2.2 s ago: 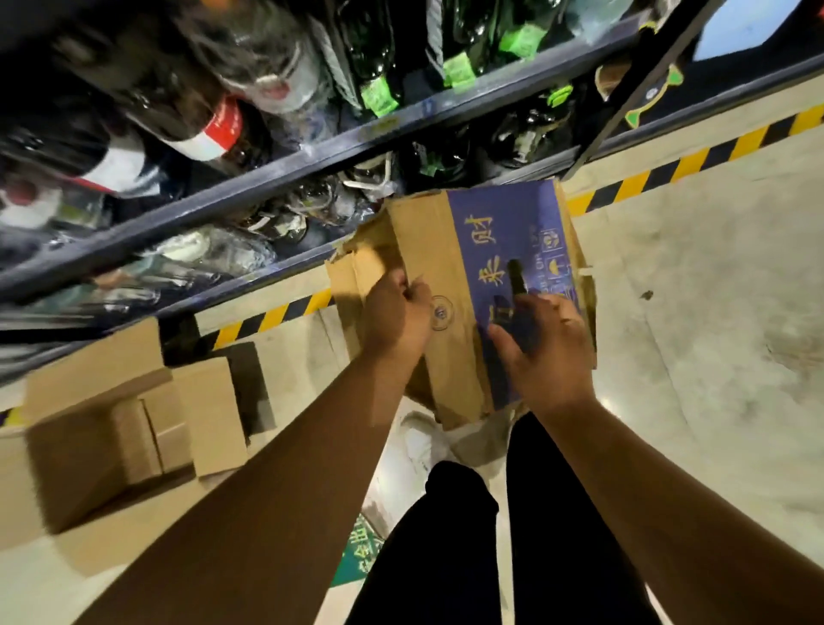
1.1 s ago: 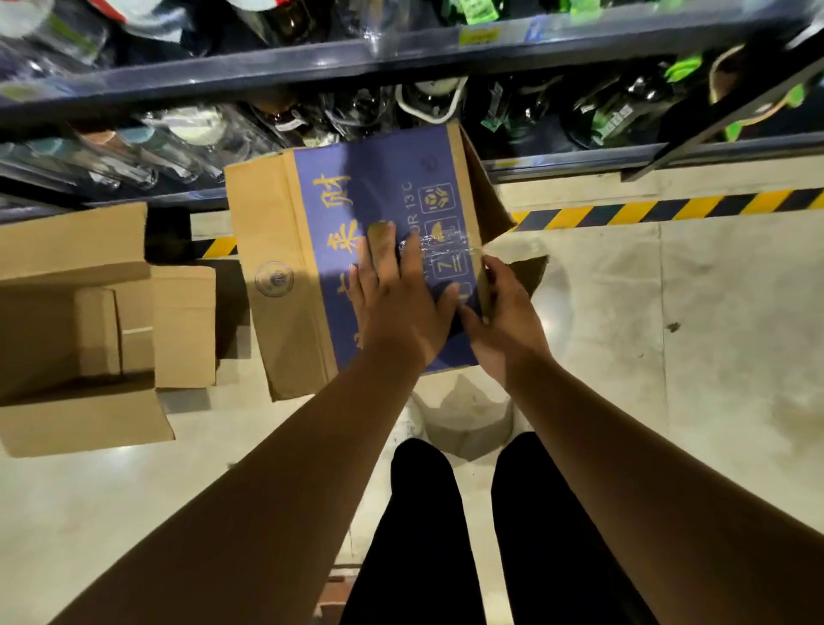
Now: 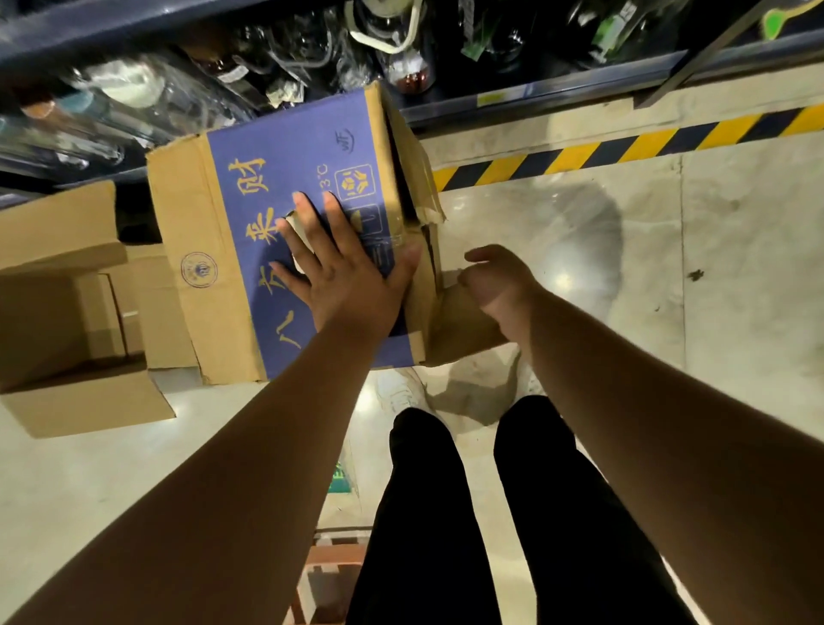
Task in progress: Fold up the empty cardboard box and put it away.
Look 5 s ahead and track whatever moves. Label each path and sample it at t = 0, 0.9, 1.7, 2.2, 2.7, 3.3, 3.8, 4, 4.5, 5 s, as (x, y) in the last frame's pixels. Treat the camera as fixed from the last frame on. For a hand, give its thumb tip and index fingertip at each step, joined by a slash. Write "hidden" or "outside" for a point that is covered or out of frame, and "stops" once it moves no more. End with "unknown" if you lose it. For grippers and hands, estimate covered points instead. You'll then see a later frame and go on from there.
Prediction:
cardboard banana box with purple side: (309, 238) (328, 238) (226, 261) (183, 262) (196, 273) (398, 290) (387, 304) (389, 304) (380, 311) (387, 324)
left hand: (414, 239)/(323, 198) (411, 258)/(330, 206) (370, 256)/(317, 170) (189, 255)/(134, 181) (79, 223)/(78, 137) (222, 272)/(229, 237) (343, 332)/(270, 260) (396, 359)/(379, 315) (392, 412)/(396, 401) (388, 436)/(392, 430)
right hand: (462, 278)/(463, 260) (471, 264)/(484, 268) (380, 341)/(372, 310) (372, 350)/(374, 330) (436, 316)/(440, 298) (525, 334)/(536, 322) (485, 357)/(507, 297) (481, 350)/(509, 292) (448, 345)/(515, 295) (470, 360)/(533, 310)

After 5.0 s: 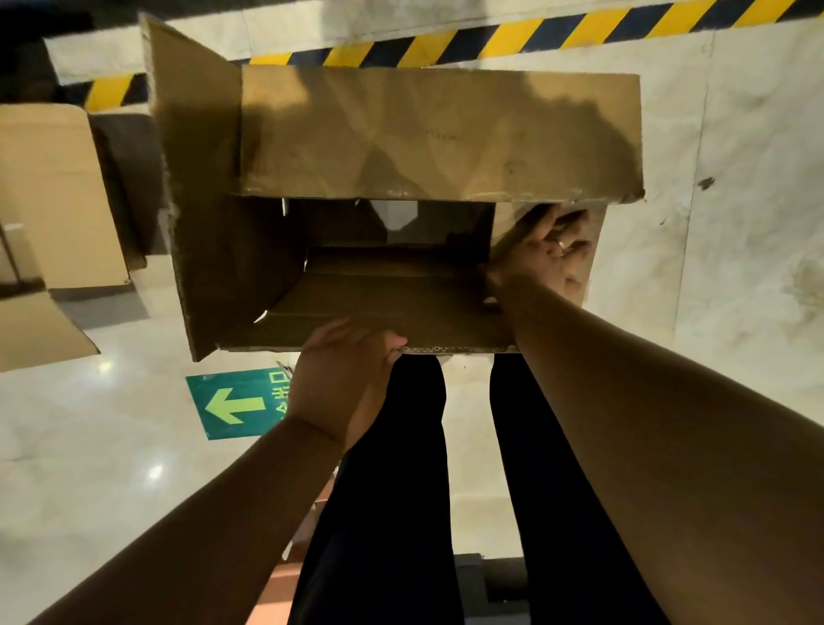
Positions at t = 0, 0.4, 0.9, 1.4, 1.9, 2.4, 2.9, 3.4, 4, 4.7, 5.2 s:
cardboard banana box with purple side: (386, 213) (385, 164) (405, 108) (469, 89) (489, 122) (431, 139) (386, 128) (307, 59) outside outside outside
left hand: (400, 350)/(399, 345) (404, 325)/(402, 318) (427, 275)/(420, 268) (571, 119)/(562, 124) (559, 104)/outside (394, 64)/(403, 56) (241, 29)/(271, 7) outside (98, 7)/outside (22, 37)/outside outside
right hand: (481, 266)/(562, 201) (514, 240)/(586, 166) (624, 200)/(636, 128) (781, 120)/(730, 135) (772, 177)/(749, 177) (804, 156)/(787, 136) (413, 73)/(379, 25) outside outside outside (33, 225)/(69, 156)

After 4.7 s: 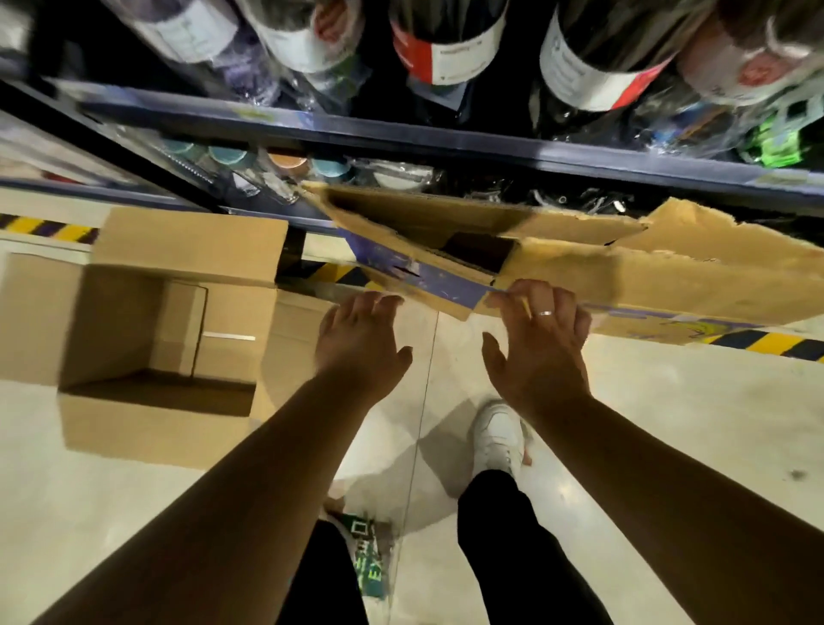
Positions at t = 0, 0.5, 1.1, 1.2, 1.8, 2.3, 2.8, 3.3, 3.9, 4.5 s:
cardboard banana box with purple side: (541, 264) (429, 271) stops
brown cardboard box with green print: (165, 338) (165, 338) (147, 341) (127, 347) (215, 352) (245, 344) (185, 369) (173, 364) (147, 355) (103, 357)
left hand: (414, 341)/(397, 292) (248, 427)/(225, 377) (198, 477)/(174, 402) (180, 475)/(156, 406) outside (21, 424)/(41, 433) (68, 476)/(60, 453) (165, 435)/(144, 369) (109, 410)/(90, 347) (126, 392)/(87, 330)
right hand: (487, 335)/(498, 299) (308, 402)/(348, 358) (210, 410)/(202, 409) (165, 413)/(158, 416) (169, 405)/(219, 385) (200, 452)/(263, 404) (155, 475)/(215, 420) (139, 481)/(233, 407) (196, 446)/(218, 438) (103, 476)/(85, 457)

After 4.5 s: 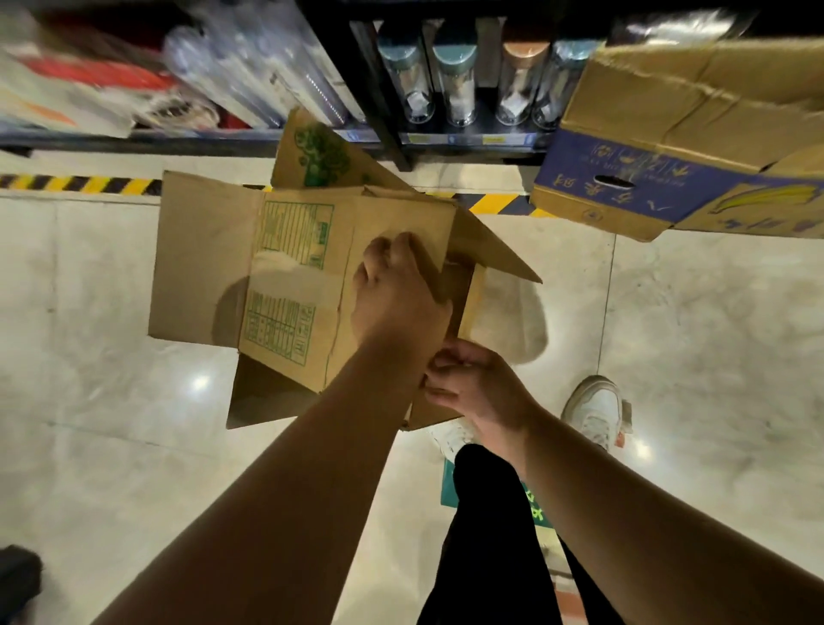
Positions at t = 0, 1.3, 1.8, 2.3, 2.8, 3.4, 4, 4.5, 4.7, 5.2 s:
brown cardboard box with green print: (335, 283) (465, 328) (469, 333) (475, 330) (464, 311) (478, 290) (473, 280) (527, 298) (594, 305) (754, 339)
left hand: (442, 287)/(396, 227) (341, 296)/(350, 291) (370, 310)/(375, 305) (374, 307)/(372, 292) (293, 261)/(300, 274) (452, 268)/(427, 278) (479, 298)/(454, 282) (491, 303)/(475, 238) (480, 263)/(524, 166) (669, 257)/(645, 250)
right hand: (429, 371)/(415, 352) (553, 357)/(603, 337) (528, 350)/(596, 300) (579, 351)/(600, 306) (627, 361)/(606, 312) (629, 396)/(596, 359) (567, 413)/(569, 352) (662, 390)/(639, 354) (750, 415)/(751, 420) outside

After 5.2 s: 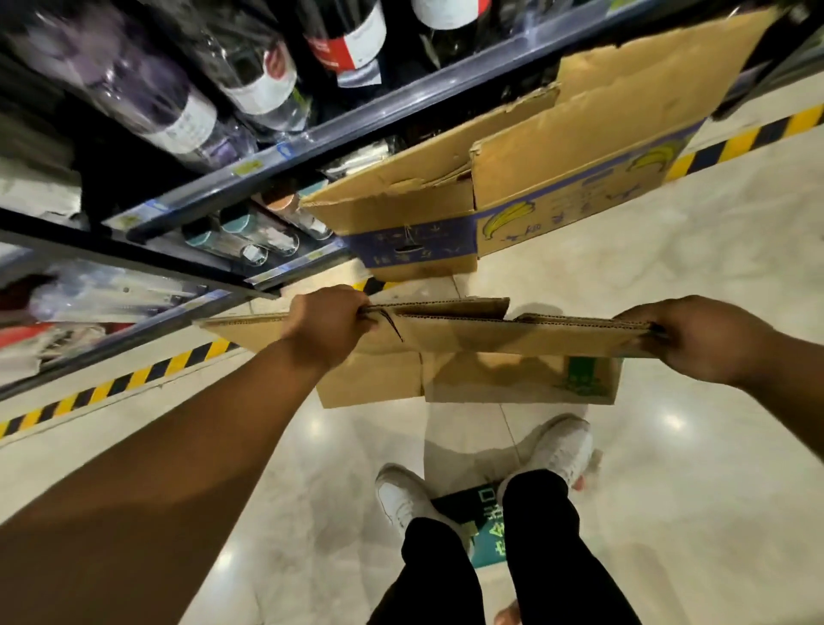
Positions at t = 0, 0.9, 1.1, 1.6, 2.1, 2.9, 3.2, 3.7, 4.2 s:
cardboard banana box with purple side: (534, 174) (534, 174) (560, 159) (538, 146) (507, 207) (472, 233) (360, 277) (131, 489) outside
brown cardboard box with green print: (457, 348) (558, 202) (540, 191) (535, 164) (543, 173) (705, 164) hidden hidden hidden
left hand: (378, 318)/(365, 319) (476, 188)/(456, 153) (465, 178)/(445, 155) (456, 154)/(423, 140) (458, 176)/(439, 178) (462, 286)/(386, 290) unknown
right hand: (641, 346)/(609, 338) (649, 145)/(657, 123) (632, 128)/(639, 101) (610, 107)/(627, 54) (632, 116)/(633, 103) outside unknown

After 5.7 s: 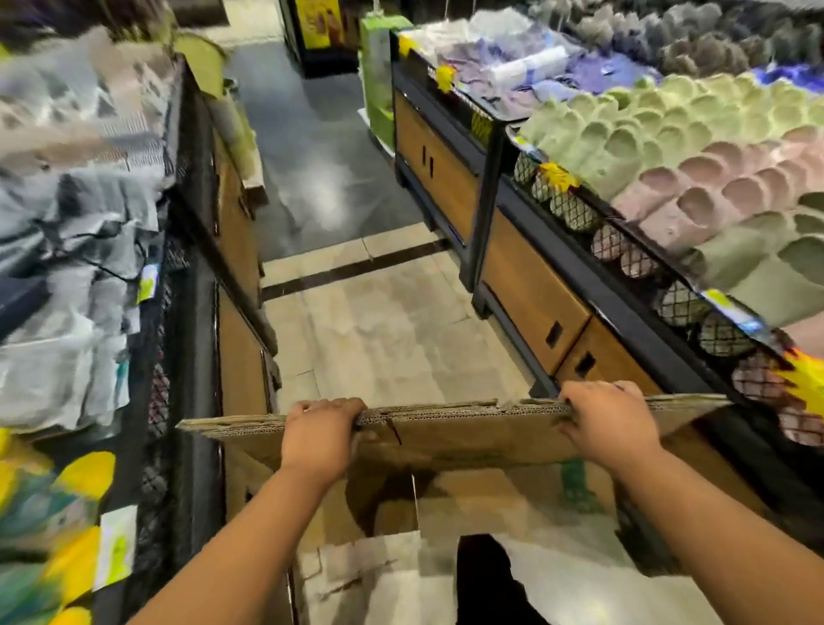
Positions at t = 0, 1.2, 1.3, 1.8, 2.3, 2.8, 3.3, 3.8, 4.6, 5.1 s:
cardboard banana box with purple side: (457, 408) (324, 158) (318, 151) (273, 138) (263, 198) (254, 224) stops
brown cardboard box with green print: (457, 461) (335, 173) (330, 165) (286, 144) (273, 200) (270, 223) stops
left hand: (370, 427)/(362, 412) (300, 179)/(291, 184) (297, 171)/(288, 177) (264, 155)/(260, 161) (264, 212)/(258, 220) (263, 235)/(257, 247) (266, 240)/(252, 248) (272, 233)/(258, 242) (264, 236)/(261, 242) (267, 240)/(258, 245)
right hand: (556, 422)/(566, 409) (363, 139)/(360, 136) (353, 132)/(350, 131) (293, 121)/(291, 120) (269, 180)/(268, 180) (256, 203)/(252, 206) (255, 207)/(244, 205) (264, 205)/(247, 202) (262, 202)/(259, 204) (258, 207)/(249, 208)

